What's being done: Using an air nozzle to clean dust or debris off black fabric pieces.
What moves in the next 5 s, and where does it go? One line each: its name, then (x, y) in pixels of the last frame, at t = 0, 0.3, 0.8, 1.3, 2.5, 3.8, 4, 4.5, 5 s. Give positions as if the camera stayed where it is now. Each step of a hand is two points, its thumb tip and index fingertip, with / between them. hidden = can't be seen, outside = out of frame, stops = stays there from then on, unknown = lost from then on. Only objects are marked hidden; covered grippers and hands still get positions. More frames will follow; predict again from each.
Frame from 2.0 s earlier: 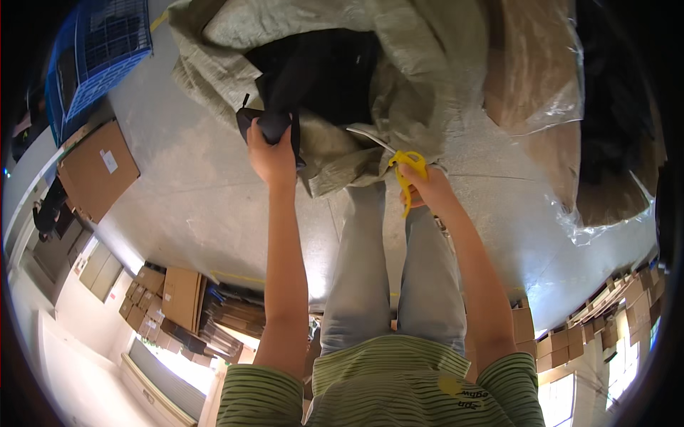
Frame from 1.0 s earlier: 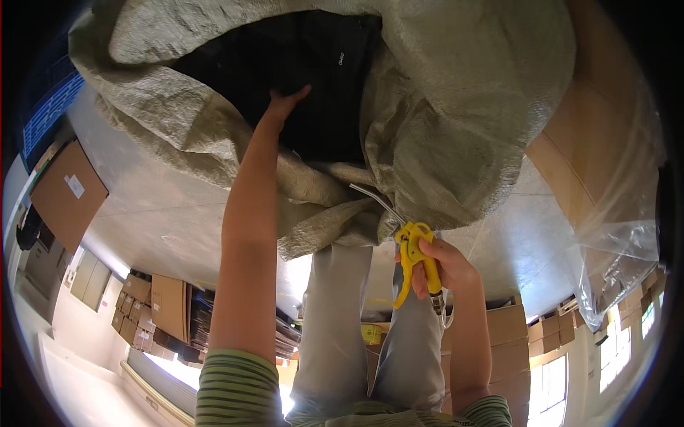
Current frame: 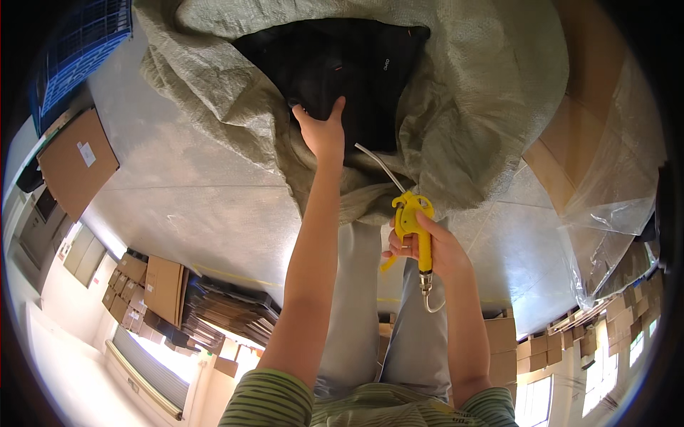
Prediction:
yellow air blow gun: (413, 219) (427, 209) (426, 209) (439, 199) (436, 213) (474, 215) (470, 208) (445, 206) (403, 191)
black fabric piece: (323, 83) (326, 115) (291, 126) (285, 117) (277, 175) hidden hidden hidden hidden
black fabric piece: hidden hidden hidden hidden hidden hidden hidden (330, 91) (304, 119)
left hand: (346, 102)/(298, 102) (326, 105)/(257, 68) (258, 112)/(277, 106) (232, 109)/(259, 106) (260, 158)/(270, 124) (384, 92)/(384, 87) (353, 94)/(323, 104) (339, 95)/(330, 91) (308, 134)/(298, 125)
right hand: (423, 209)/(393, 225) (418, 207)/(410, 223) (427, 198)/(424, 214) (419, 208)/(419, 220) (417, 222)/(421, 238) (475, 206)/(453, 218) (475, 198)/(453, 211) (442, 201)/(434, 204) (390, 192)/(407, 203)

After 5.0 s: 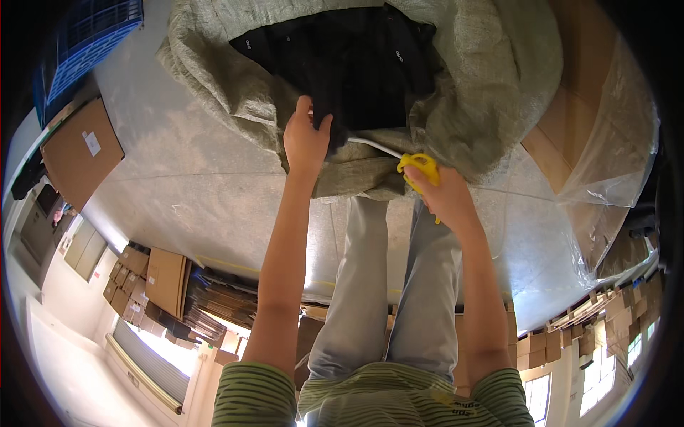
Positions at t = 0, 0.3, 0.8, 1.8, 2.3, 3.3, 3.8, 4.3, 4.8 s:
yellow air blow gun: (419, 169) (423, 162) (444, 178) (451, 163) (418, 173) (388, 194) (408, 188) (452, 205) (484, 206)
black fabric piece: (326, 101) (316, 113) (645, 320) hidden hidden hidden hidden hidden hidden
black fabric piece: hidden hidden hidden (344, 72) (312, 116) (303, 152) (338, 165) (424, 107) hidden
left hand: (329, 115)/(320, 107) (309, 105)/(308, 103) (615, 114)/(604, 94) (345, 67)/(347, 71) (308, 119)/(268, 114) (276, 156)/(285, 141) (299, 164)/(314, 152) (469, 126)/(494, 112) (428, 64)/(411, 63)
right hand: (408, 168)/(422, 182) (414, 159)/(422, 179) (442, 170)/(426, 181) (448, 154)/(438, 164) (412, 163)/(420, 183) (377, 190)/(396, 200) (388, 196)/(409, 209) (462, 192)/(452, 207) (485, 195)/(470, 207)

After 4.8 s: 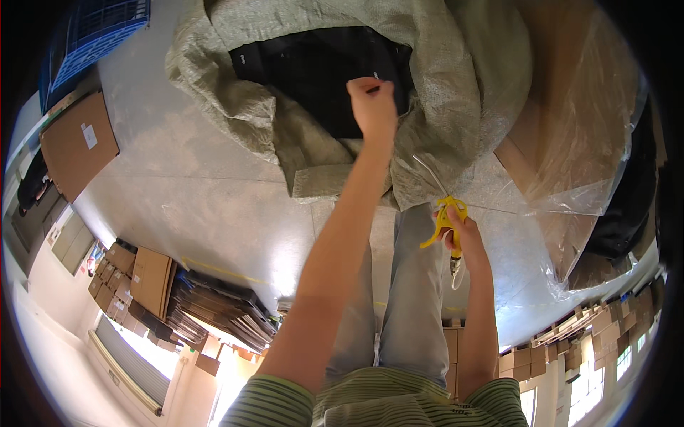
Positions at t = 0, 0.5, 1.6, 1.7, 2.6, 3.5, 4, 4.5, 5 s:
yellow air blow gun: (450, 217) (435, 205) (379, 185) (378, 181) (386, 212) (431, 226) (430, 192) (410, 185) (402, 195)
black fabric piece: (383, 68) (381, 84) (316, 168) (301, 166) (286, 183) hidden hidden hidden hidden
black fabric piece: hidden hidden hidden hidden hidden hidden (346, 90) (323, 112) (305, 150)
left hand: (398, 83)/(383, 81) (382, 76)/(363, 76) (302, 165)/(305, 153) (292, 163)/(299, 154) (307, 161)/(295, 142) (394, 92)/(388, 85) (358, 78)/(351, 79) (326, 103)/(313, 87) (308, 152)/(302, 134)
right hand: (450, 206)/(436, 218) (438, 194)/(424, 201) (367, 180)/(387, 197) (362, 187)/(384, 204) (376, 206)/(388, 223) (428, 219)/(423, 237) (432, 181)/(420, 200) (398, 183)/(396, 187) (390, 206)/(399, 204)

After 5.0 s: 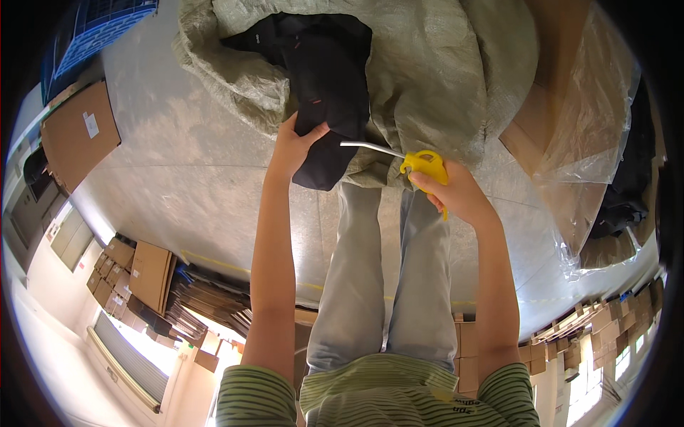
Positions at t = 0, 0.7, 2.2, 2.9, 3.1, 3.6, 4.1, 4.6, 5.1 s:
yellow air blow gun: (424, 168) (415, 169) (438, 179) (450, 186) (441, 175) (430, 177) (430, 180) (420, 216) (443, 217)
black fabric piece: (326, 123) (332, 140) (290, 108) hidden hidden hidden hidden hidden hidden
black fabric piece: (256, 39) (256, 39) (256, 39) (256, 39) (256, 39) (299, 77) (319, 144) (327, 198) (316, 155)
left hand: (330, 124)/(323, 107) (327, 161)/(321, 136) (316, 122)/(295, 107) (313, 83)/(319, 70) (279, 45)/(305, 38) (312, 68)/(308, 41) (287, 101)/(296, 101) (343, 162)/(326, 143) (331, 138)/(343, 140)
right hand: (414, 176)/(420, 178) (404, 177)/(421, 162) (433, 184)/(438, 190) (445, 181)/(436, 190) (436, 172)/(426, 179) (427, 173)/(418, 176) (432, 172)/(430, 183) (414, 222)/(421, 223) (447, 219)/(449, 223)

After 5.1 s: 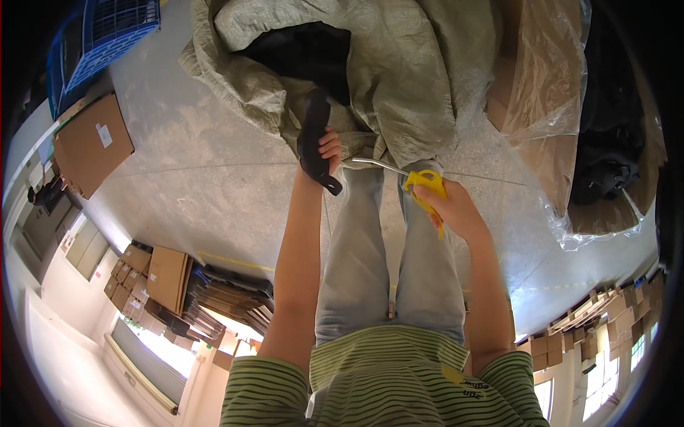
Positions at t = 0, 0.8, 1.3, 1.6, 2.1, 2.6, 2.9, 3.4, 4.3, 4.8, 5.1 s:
yellow air blow gun: (425, 186) (463, 174) (443, 172) (433, 160) (413, 126) (402, 165) (450, 179) (561, 225) (589, 110) (599, 129) (654, 271)
black fabric piece: hidden hidden hidden (343, 85) (319, 112) (327, 118) (320, 93) (624, 131) hidden hidden hidden
left hand: (330, 126)/(340, 127) (342, 56)/(342, 66) (367, 108)/(365, 103) (357, 102)/(349, 94) (311, 130)/(304, 116) (317, 128)/(333, 128) (326, 111)/(337, 109) (627, 161)/(619, 116) unknown
right hand: (427, 185)/(434, 193) (455, 170)/(448, 180) (441, 168)/(434, 177) (428, 156)/(423, 165) (392, 135)/(398, 147) (401, 161)/(401, 174) (443, 182)/(440, 194) (572, 225)/(547, 220) (600, 111)/(581, 108) (609, 130)/(593, 124) unknown

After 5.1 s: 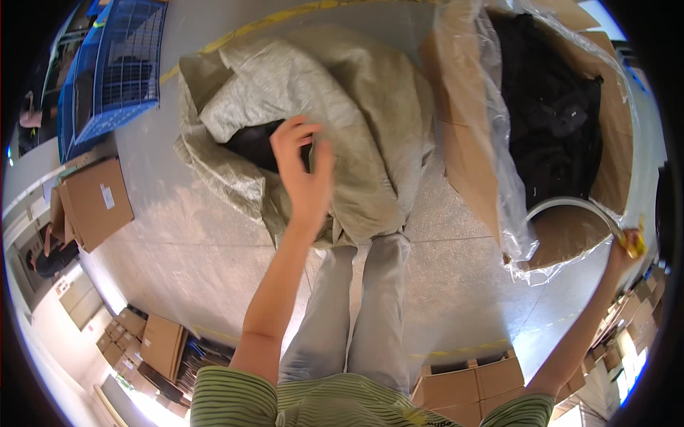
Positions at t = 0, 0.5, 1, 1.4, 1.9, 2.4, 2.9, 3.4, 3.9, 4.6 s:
yellow air blow gun: (633, 243) (408, 282) (354, 163) (390, 253) (285, 307) (499, 384) (454, 292) (443, 286) (359, 184) (271, 185)
large gray-green woven sack: (310, 139) (302, 146) (261, 224) (258, 217) (188, 285) (215, 298) (225, 281) (246, 174) (194, 154) (233, 165)
left hand: (328, 144)/(318, 127) (282, 233)/(276, 233) (201, 352)/(214, 327) (271, 362)/(277, 354) (167, 338)/(169, 325) (208, 340)/(214, 331) (249, 355)/(227, 357) (258, 220)/(272, 208) (154, 2)/(160, 16) (351, 221)/(358, 218)
right hand: (640, 246)/(639, 228) (399, 287)/(405, 265) (358, 180)/(355, 152) (362, 270)/(386, 245) (276, 327)/(277, 299) (453, 383)/(462, 368) (412, 312)/(443, 271) (420, 292)/(414, 290) (329, 197)/(336, 200) (261, 197)/(272, 184)

